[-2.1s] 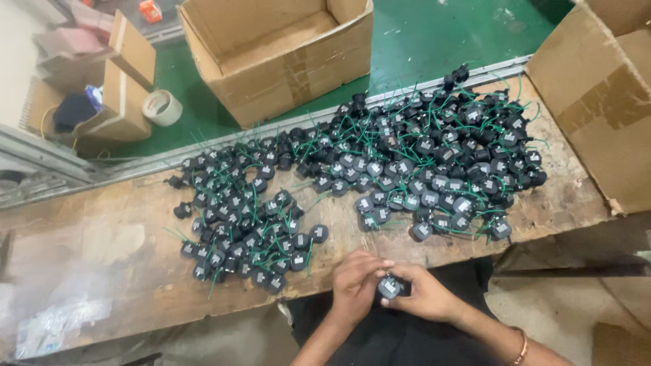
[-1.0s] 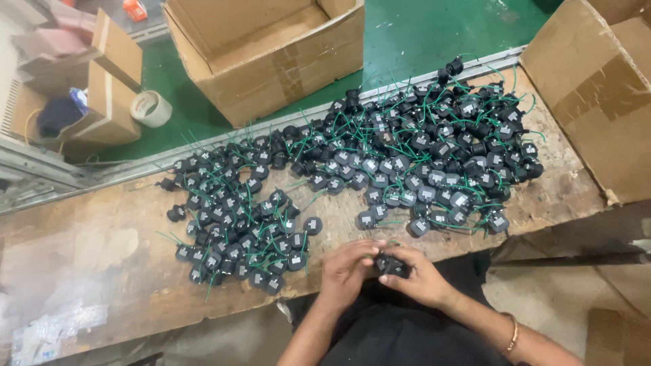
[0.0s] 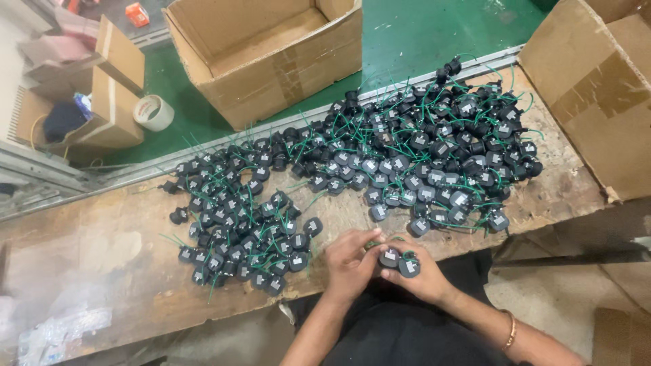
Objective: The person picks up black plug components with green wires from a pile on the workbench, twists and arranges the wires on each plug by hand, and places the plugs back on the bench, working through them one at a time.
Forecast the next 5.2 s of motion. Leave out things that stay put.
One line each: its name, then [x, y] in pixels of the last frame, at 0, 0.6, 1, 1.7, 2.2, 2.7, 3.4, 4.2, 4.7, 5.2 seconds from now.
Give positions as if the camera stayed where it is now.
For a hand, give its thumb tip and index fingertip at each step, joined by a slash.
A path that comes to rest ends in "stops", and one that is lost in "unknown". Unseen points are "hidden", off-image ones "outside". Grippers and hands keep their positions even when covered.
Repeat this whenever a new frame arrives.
black plug with green wire: [409, 266] [424, 270] [434, 252] [433, 256] [585, 188] hidden hidden hidden hidden hidden
black plug with green wire: [390, 257] [403, 259] [418, 238] [419, 242] [563, 166] hidden hidden hidden hidden hidden
black plug with green wire: [378, 212] [381, 212] [357, 232] [400, 259] [527, 171] hidden hidden hidden hidden hidden
black plug with green wire: [373, 196] [373, 196] [373, 196] [373, 196] [373, 196] [380, 224] [390, 262] [407, 246] hidden hidden
black plug with green wire: [392, 197] [392, 197] [392, 197] [392, 197] [392, 197] [392, 197] [392, 197] [368, 203] [384, 250] [390, 250]
left hand: [379, 248]/[382, 236] [391, 221]/[378, 214] [362, 232]/[357, 216] [387, 255]/[386, 250] [377, 224]/[372, 208] [363, 230]/[369, 219] [382, 255]/[381, 244] [366, 204]/[366, 197] [382, 239]/[370, 235] [350, 186]/[350, 177]
right hand: [383, 274]/[382, 251] [396, 271]/[402, 248] [414, 250]/[411, 227] [410, 253]/[406, 228] [527, 173]/[549, 146] [605, 83]/[615, 59] [383, 272]/[372, 252] [390, 256]/[388, 218] [371, 256]/[371, 243] [375, 252]/[366, 232]

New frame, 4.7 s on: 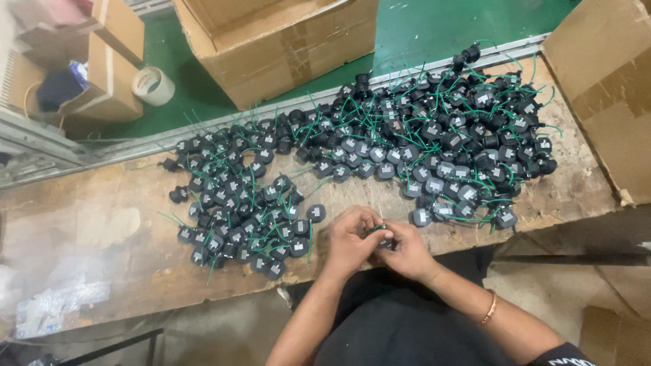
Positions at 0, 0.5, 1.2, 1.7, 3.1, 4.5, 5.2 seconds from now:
black plug with green wire: [365, 170] [363, 173] [376, 248] [411, 236] [407, 238] [405, 229] [625, 156]
black plug with green wire: [341, 173] [341, 173] [341, 173] [342, 174] [389, 231] [396, 211] [624, 129]
black plug with green wire: [322, 169] [322, 169] [322, 169] [322, 169] [322, 169] [378, 233] [582, 132]
left hand: [383, 229]/[371, 225] [354, 174]/[355, 165] [377, 234]/[362, 222] [343, 174]/[332, 167] [381, 234]/[380, 225] [362, 217]/[366, 211] [351, 177]/[311, 154]
right hand: [371, 245]/[371, 232] [375, 242]/[368, 222] [366, 256]/[366, 235] [379, 240]/[387, 229] [372, 244]/[377, 221] [375, 231]/[378, 200] [545, 146]/[586, 122]

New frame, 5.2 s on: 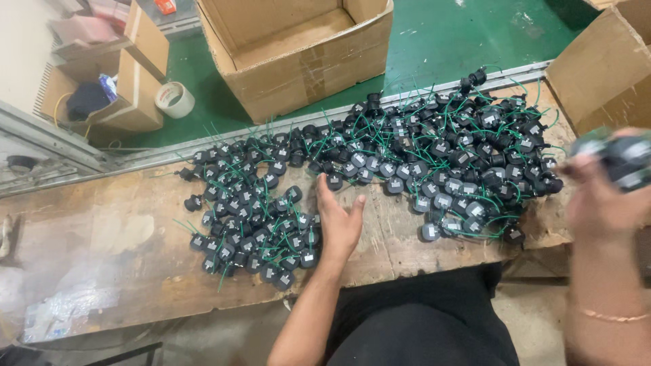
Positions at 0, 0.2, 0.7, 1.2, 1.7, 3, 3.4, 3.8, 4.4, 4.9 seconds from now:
black plug with green wire: [334, 182] [340, 189] [407, 246] [382, 252] [395, 242] hidden hidden hidden hidden hidden
black plug with green wire: [348, 170] [348, 170] [348, 170] [348, 170] [354, 206] [393, 241] [402, 232] hidden hidden hidden
black plug with green wire: hidden hidden [328, 168] [328, 168] [328, 168] hidden [343, 206] [392, 246] [415, 246] [410, 248]
black plug with green wire: [364, 176] [364, 176] [364, 176] [364, 176] [364, 176] [364, 176] [364, 176] [364, 176] [366, 178] [394, 240]
left hand: [360, 192]/[322, 168] [360, 186]/[338, 164] [400, 230]/[397, 222] [378, 223]/[368, 222] [353, 200]/[356, 191] [326, 181]/[338, 173] [348, 198]/[355, 184] [378, 242]/[384, 235] [363, 183]/[356, 168] [389, 226]/[390, 219]
right hand: [552, 165]/[591, 144] [592, 115]/[625, 83] [397, 258]/[391, 216] [372, 261]/[374, 249] [377, 252]/[381, 214] [373, 252]/[371, 224] [378, 249]/[375, 214] [370, 258]/[373, 226] [386, 253]/[397, 232] [376, 255]/[375, 228]

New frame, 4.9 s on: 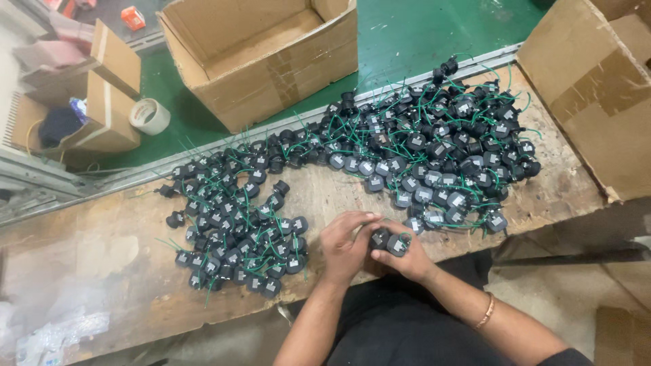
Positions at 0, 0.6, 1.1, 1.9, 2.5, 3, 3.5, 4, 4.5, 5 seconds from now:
black plug with green wire: [398, 244] [402, 250] [409, 236] [407, 231] [405, 248] [410, 244] [403, 252] [391, 264] [401, 260] [389, 273]
black plug with green wire: [379, 239] [382, 243] [390, 228] [391, 219] [391, 237] [396, 235] [385, 246] [372, 260] [382, 256] [370, 269]
black plug with green wire: [374, 183] [374, 183] [376, 189] [377, 237] [372, 255] [376, 247] [368, 260] [357, 274] [364, 270] [355, 280]
heap of black plugs with green wires: [237, 224] [237, 224] [237, 224] [237, 224] [237, 224] [237, 224] [241, 222] [271, 204] [280, 187] [260, 190]
left hand: [375, 224]/[375, 217] [373, 211]/[364, 197] [382, 190]/[368, 168] [367, 214]/[364, 206] [376, 241]/[365, 234] [358, 253]/[355, 247] [282, 289]/[217, 261] [339, 248]/[293, 202] [381, 229]/[369, 185] [201, 235]/[171, 231]
right hand: [365, 254]/[363, 227] [370, 255]/[367, 227] [388, 238]/[378, 208] [387, 232]/[376, 201] [372, 253]/[370, 218] [382, 251]/[378, 223] [376, 265]/[369, 240] [363, 277]/[354, 256] [371, 272]/[365, 250] [365, 286]/[355, 269]

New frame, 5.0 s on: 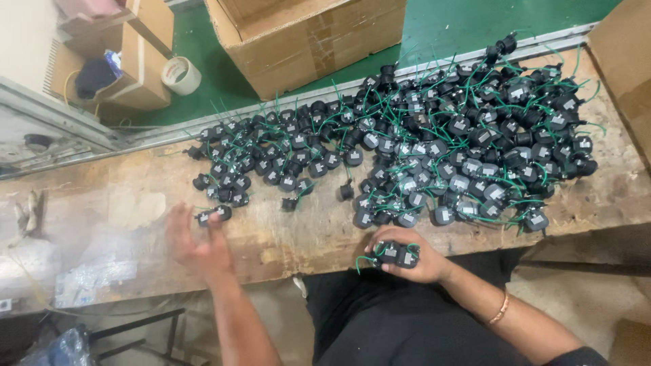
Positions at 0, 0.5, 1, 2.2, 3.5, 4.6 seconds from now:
black plug with green wire: [408, 258] [383, 260] [384, 261] [384, 262] [438, 273] hidden
black plug with green wire: [390, 252] [365, 258] [366, 256] [367, 257] [420, 265] hidden
black plug with green wire: [373, 261] [353, 270] [352, 263] [354, 266] [399, 282] hidden
heap of black plugs with green wires: [285, 161] [292, 163] [315, 177] stops
left hand: [224, 200]/[196, 192] [325, 198]/[289, 172] [265, 161]/[246, 144] [273, 199]/[262, 185] [385, 287]/[372, 260] [278, 225]/[266, 213]
right hand: [381, 268]/[373, 250] [360, 276]/[350, 256] [356, 271]/[348, 250] [359, 273]/[351, 255] [414, 288]/[405, 263] [441, 265]/[428, 247]

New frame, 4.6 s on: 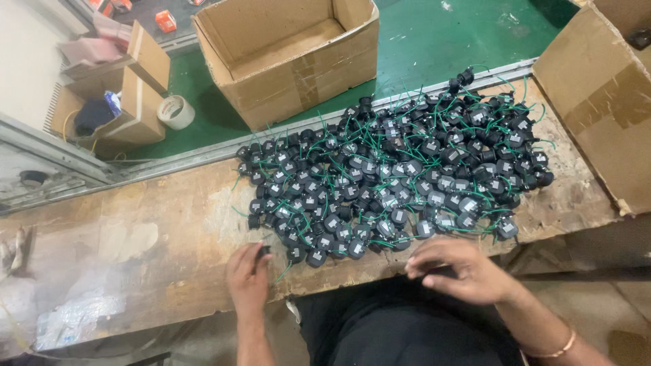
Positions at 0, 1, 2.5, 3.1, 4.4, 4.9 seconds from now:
black plug with green wire: [263, 252] [388, 294] [387, 293] [389, 278] [403, 292] [401, 292]
black plug with green wire: [340, 248] [340, 248] [329, 248] [365, 259] [379, 287] [382, 284]
left hand: [270, 250]/[258, 238] [389, 292]/[372, 286] [359, 249]/[343, 240] [358, 252]/[360, 250] [378, 275]/[375, 268] [383, 278]/[368, 271]
right hand: [428, 278]/[415, 261] [382, 314]/[384, 280] [377, 307]/[375, 282] [376, 298]/[375, 255] [379, 302]/[378, 268] [378, 300]/[376, 272]

